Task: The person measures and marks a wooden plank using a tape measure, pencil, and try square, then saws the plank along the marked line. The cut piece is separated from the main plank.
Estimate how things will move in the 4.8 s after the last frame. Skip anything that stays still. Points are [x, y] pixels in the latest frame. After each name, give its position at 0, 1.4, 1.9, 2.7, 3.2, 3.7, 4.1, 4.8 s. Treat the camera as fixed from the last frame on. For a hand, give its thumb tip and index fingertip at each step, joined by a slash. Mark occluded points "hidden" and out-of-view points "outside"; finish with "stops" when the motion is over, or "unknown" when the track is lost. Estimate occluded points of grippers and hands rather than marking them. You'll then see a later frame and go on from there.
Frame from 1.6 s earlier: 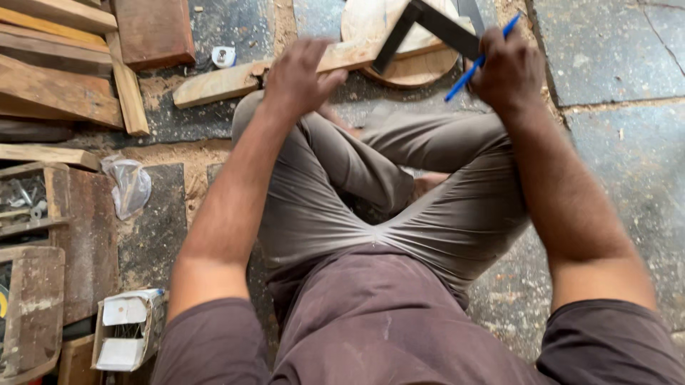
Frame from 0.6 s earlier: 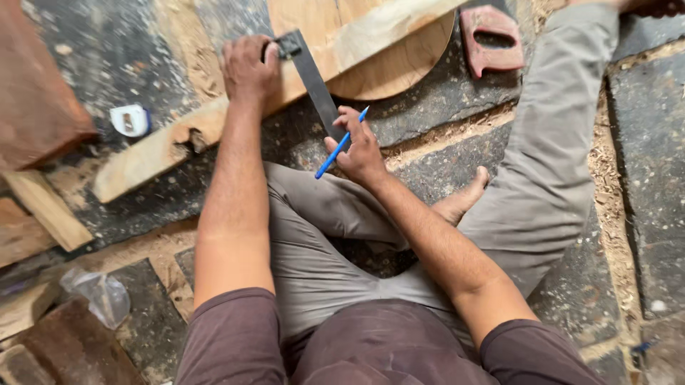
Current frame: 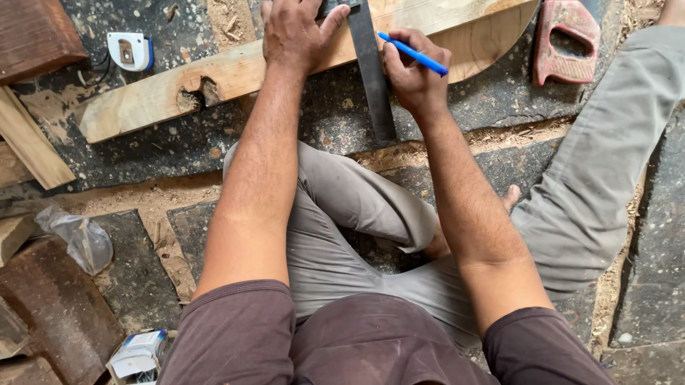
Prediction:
long pale wooden plank with knot hole: [310, 48] [310, 52] [317, 44] [316, 29] [306, 1] [307, 15] outside outside
black metal try square: [369, 62] [376, 61] [372, 57] [618, 148] [506, 271] [571, 313] hidden hidden
blue pen: [413, 55] [423, 48] [399, 31] [601, 239] [493, 309] [551, 154] [503, 1] [434, 72]
round wooden board: [460, 27] [460, 27] [460, 27] [460, 27] [460, 27] [460, 27] outside outside
left hand: [347, 10]/outside [356, 10]/outside [352, 7]/outside [317, 71]/outside [253, 31]/outside [284, 62]/outside [283, 41]/outside [352, 26]/outside
right hand: [389, 42]/[388, 35] [397, 49]/[395, 53] [385, 17]/[383, 12] [578, 223]/[600, 225] [487, 298]/[502, 305] [533, 140]/[545, 138] outside [432, 61]/[439, 45]

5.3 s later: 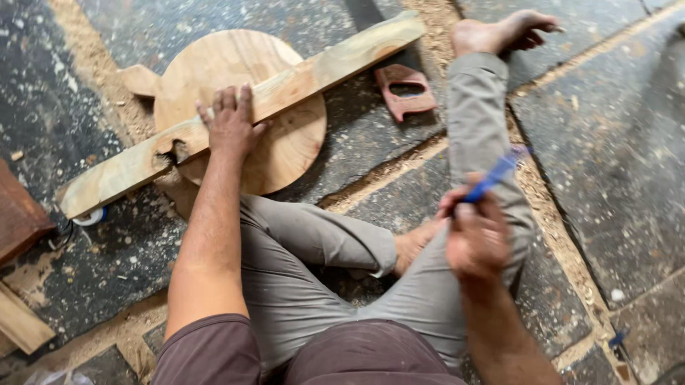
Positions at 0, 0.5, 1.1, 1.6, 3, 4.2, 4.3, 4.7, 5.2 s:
long pale wooden plank with knot hole: [246, 110] [241, 102] [262, 112] [253, 111] [242, 114] [256, 116] [258, 112] [260, 108] [260, 106]
blue pen: [490, 179] [441, 139] [329, 4] [329, 4] [329, 4] [329, 4] [329, 4] [329, 4] hidden
hand saw with pink handle: [394, 66] [394, 66] [394, 66] [396, 66] [342, 122] [317, 71] [313, 65] [316, 56] [319, 63]
left hand: [269, 125]/[244, 85] [273, 120]/[251, 87] [288, 129]/[259, 87] [287, 123]/[254, 85] [314, 68]/[302, 79] [305, 73]/[295, 77] [311, 85]/[292, 74] [309, 109]/[277, 73] [306, 105]/[275, 71]
right hand: [468, 213]/[476, 189] [435, 178]/[434, 160] [364, 22]/[372, 2] [418, 108]/[409, 84] [381, 188]/[375, 187] [333, 111]/[332, 101] [330, 108]/[330, 95] [352, 93]/[344, 90] [348, 104]/[341, 101]

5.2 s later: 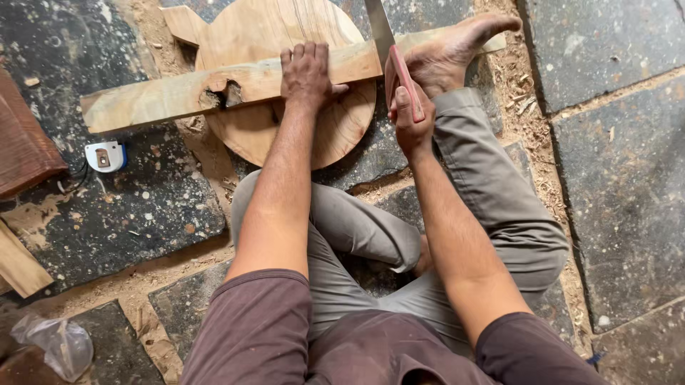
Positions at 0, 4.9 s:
hand saw with pink handle: [387, 45] [400, 60]
right hand: [401, 94]/[391, 89] [415, 103]/[405, 104]

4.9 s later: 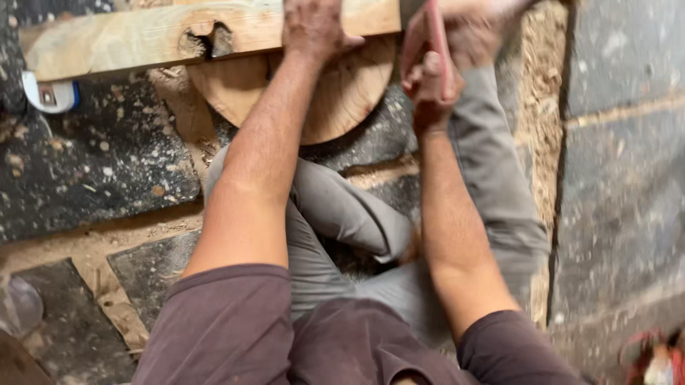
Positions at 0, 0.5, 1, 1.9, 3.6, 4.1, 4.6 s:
hand saw with pink handle: [426, 24] [414, 50] [423, 148] [399, 12] [428, 35] [415, 36] [429, 149]
right hand: [432, 79]/[420, 77] [428, 121]/[441, 85] [437, 241]/[442, 209] [400, 109]/[399, 94] [418, 36]/[410, 36] [411, 106]/[421, 84] [441, 216]/[432, 213]

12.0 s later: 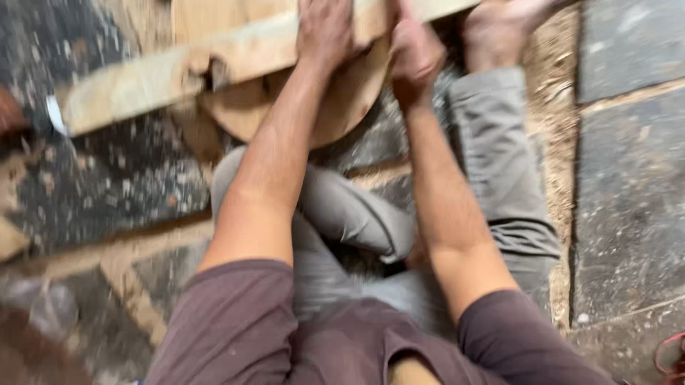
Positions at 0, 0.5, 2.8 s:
hand saw with pink handle: [400, 13] [403, 52] [425, 55]
left hand: [365, 34]/outside [365, 42]/outside [387, 46]/[363, 11]
right hand: [411, 62]/[406, 65] [421, 111]/[408, 108] [437, 118]/[428, 119]

